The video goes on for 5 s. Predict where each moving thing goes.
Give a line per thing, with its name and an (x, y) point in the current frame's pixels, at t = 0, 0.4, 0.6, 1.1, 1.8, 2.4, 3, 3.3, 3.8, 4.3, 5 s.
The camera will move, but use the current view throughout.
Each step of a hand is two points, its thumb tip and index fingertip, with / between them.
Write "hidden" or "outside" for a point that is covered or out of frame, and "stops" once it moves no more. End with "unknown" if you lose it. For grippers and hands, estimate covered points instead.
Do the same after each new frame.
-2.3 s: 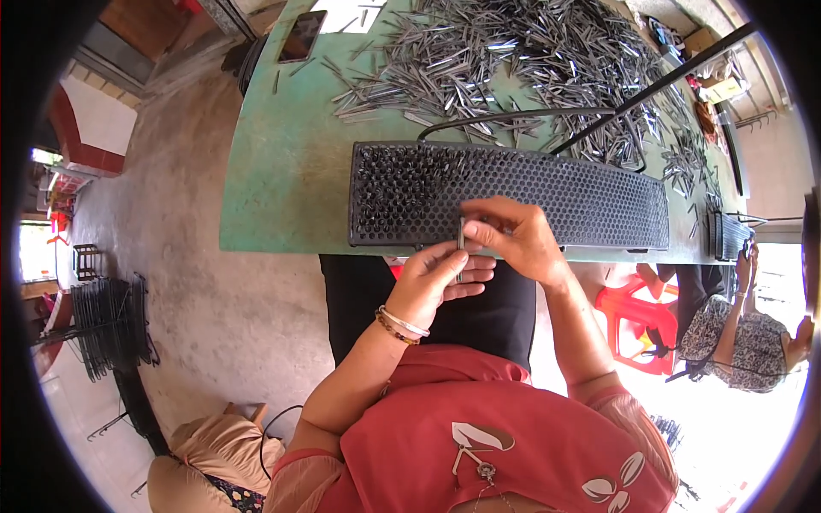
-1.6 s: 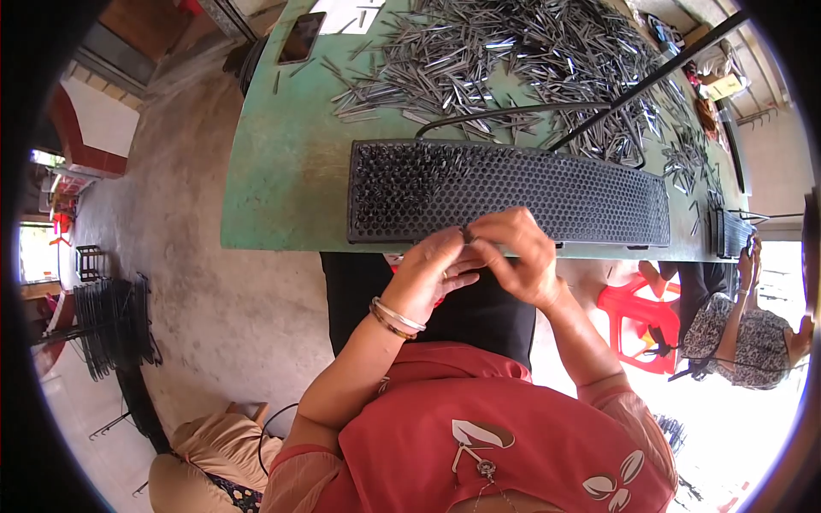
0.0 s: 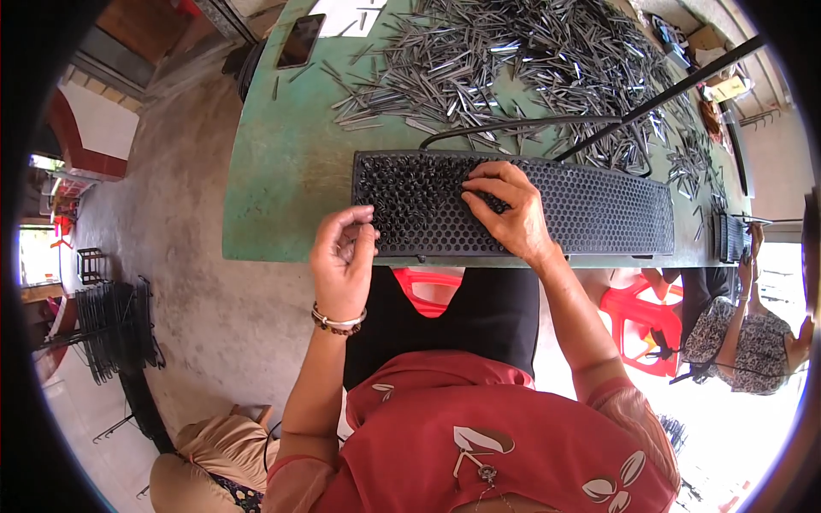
left hand: (369, 227)/(367, 211) (377, 128)/(375, 111) (402, 82)/(386, 63) (449, 79)/(408, 59) (447, 82)/(413, 56) (451, 80)/(417, 53) (450, 79)/(419, 50) (455, 90)/(418, 51) (451, 105)/(440, 47) (473, 104)/(431, 69) (432, 77)/(422, 75)
right hand: (473, 198)/(473, 184) (613, 173)/(579, 157) (801, 192)/(785, 199) unknown

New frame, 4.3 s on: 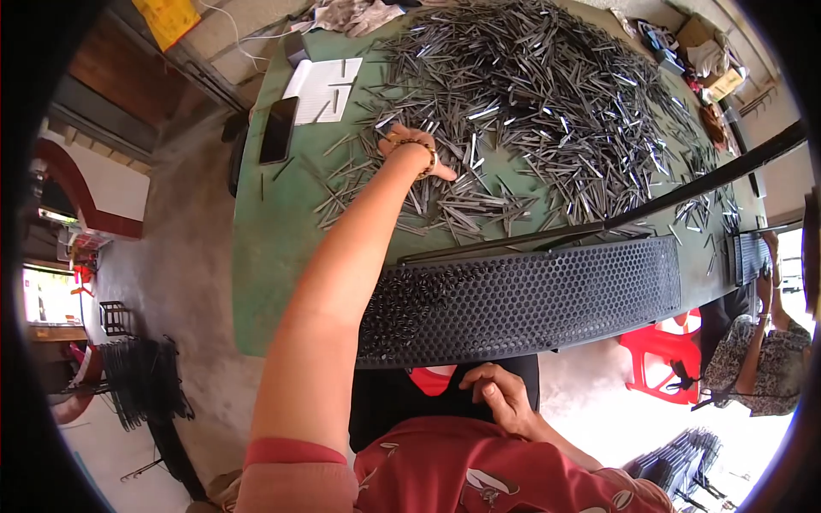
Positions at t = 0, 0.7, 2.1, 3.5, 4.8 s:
bundle of thin metal strips: hidden (400, 125) (308, 185) (391, 350) (462, 377)
left hand: (455, 184)/(410, 145) (415, 152)/(404, 150) (330, 181)/(325, 182) (414, 362)/(420, 353) (479, 379)/(492, 370)
right hand: (485, 386)/(473, 380) (454, 392)/(454, 385) (447, 395)/(453, 389) (420, 323)/(412, 312) (453, 290)/(451, 276)

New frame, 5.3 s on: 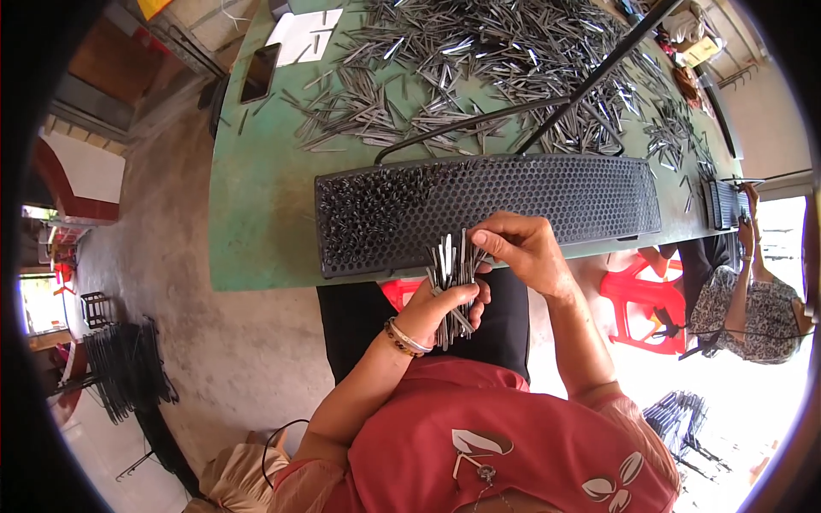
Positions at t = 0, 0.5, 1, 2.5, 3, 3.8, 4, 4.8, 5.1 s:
thin metal strip: (481, 254) (450, 156) (438, 161) hidden hidden hidden hidden hidden hidden
left hand: (471, 285)/(486, 271) (474, 283)/(483, 274) (471, 285)/(481, 272) (462, 281)/(472, 275) (456, 284)/(463, 275) (462, 279)/(470, 273) stops
right hand: (482, 233)/(473, 233) (460, 163)/(458, 149) (453, 181)/(448, 162) (485, 255)/(469, 230) (499, 244)/(487, 231) (458, 183)/(461, 183) (454, 182)/(456, 182) (461, 182)/(458, 170) (460, 187)/(455, 176)

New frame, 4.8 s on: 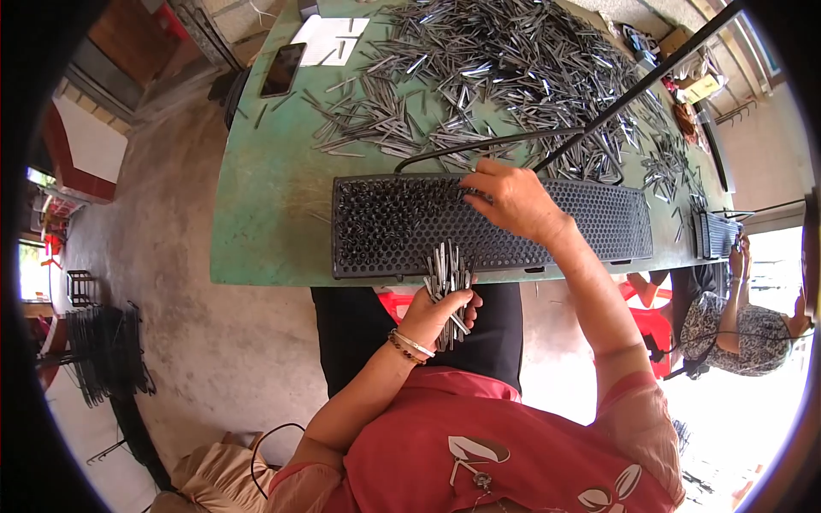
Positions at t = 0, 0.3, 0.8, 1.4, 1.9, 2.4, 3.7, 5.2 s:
thin metal strip: hidden hidden (479, 266) (480, 173) hidden hidden hidden hidden
thin metal strip: hidden hidden hidden hidden hidden (498, 211) (488, 180) (477, 174)
thin metal strip: hidden hidden hidden hidden hidden (492, 242) (459, 222) (459, 222)
right hand: (474, 198)/(473, 187) (473, 203)/(469, 192) (484, 246)/(481, 243) (489, 183)/(492, 171) (486, 217)/(489, 210) (511, 188)/(506, 194) (501, 171)/(501, 165) (486, 178)/(488, 168)

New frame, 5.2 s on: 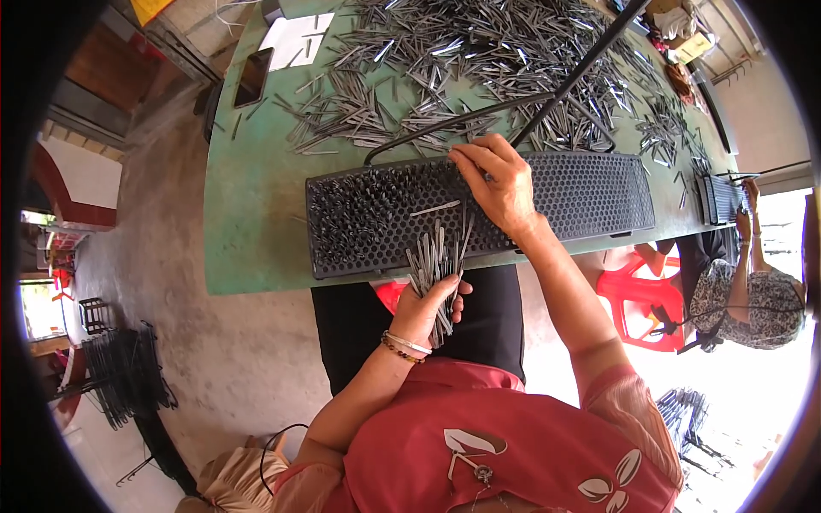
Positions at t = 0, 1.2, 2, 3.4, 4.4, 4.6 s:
thin metal strip: (436, 208) (476, 165) (462, 169) hidden hidden hidden
right hand: (460, 159)/(460, 148) (502, 171)/(495, 162) (473, 178)/(470, 162) (481, 163)/(482, 152) (477, 276)/(478, 262) (470, 260)/(463, 251)

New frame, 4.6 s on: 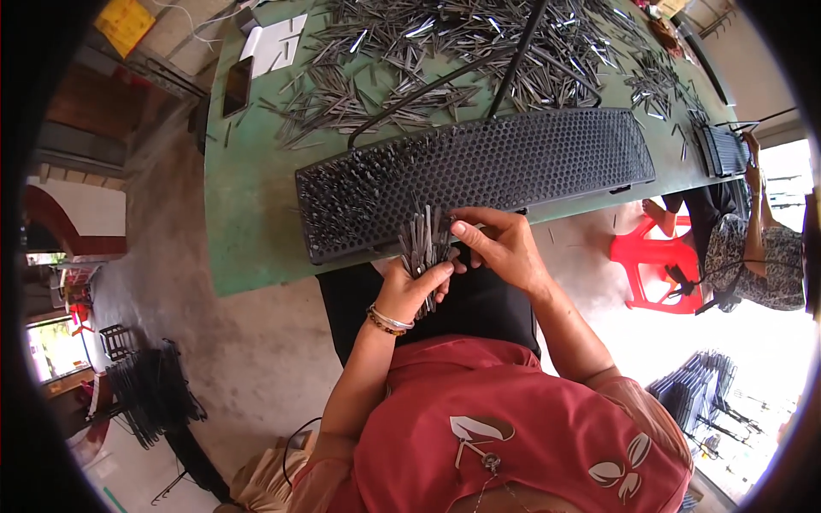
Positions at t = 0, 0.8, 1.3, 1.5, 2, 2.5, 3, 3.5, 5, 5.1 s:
bundle of thin metal strips: (426, 251) (434, 252) (434, 250) (424, 247) (423, 240) (431, 250) (425, 250) (399, 265) (421, 254) (421, 254)
thin metal strip: hidden (467, 124) (470, 126) (463, 184) (466, 221) (466, 119) hidden hidden hidden hidden
left hand: (447, 265)/(453, 256) (459, 265)/(466, 253) (457, 264)/(464, 252) (450, 251)/(455, 241) (456, 243)/(454, 242) (454, 254)/(459, 248) (447, 260)/(451, 248) (421, 265)/(429, 257) (434, 253)/(447, 240) (434, 253)/(446, 238)
right hand: (460, 228)/(455, 220) (474, 117)/(477, 106) (478, 115)/(480, 101) (468, 151)/(463, 144) (465, 198)/(459, 189) (475, 117)/(474, 109) (468, 132)/(462, 118) (446, 230)/(420, 212) (429, 155)/(423, 142) (429, 164)/(428, 152)

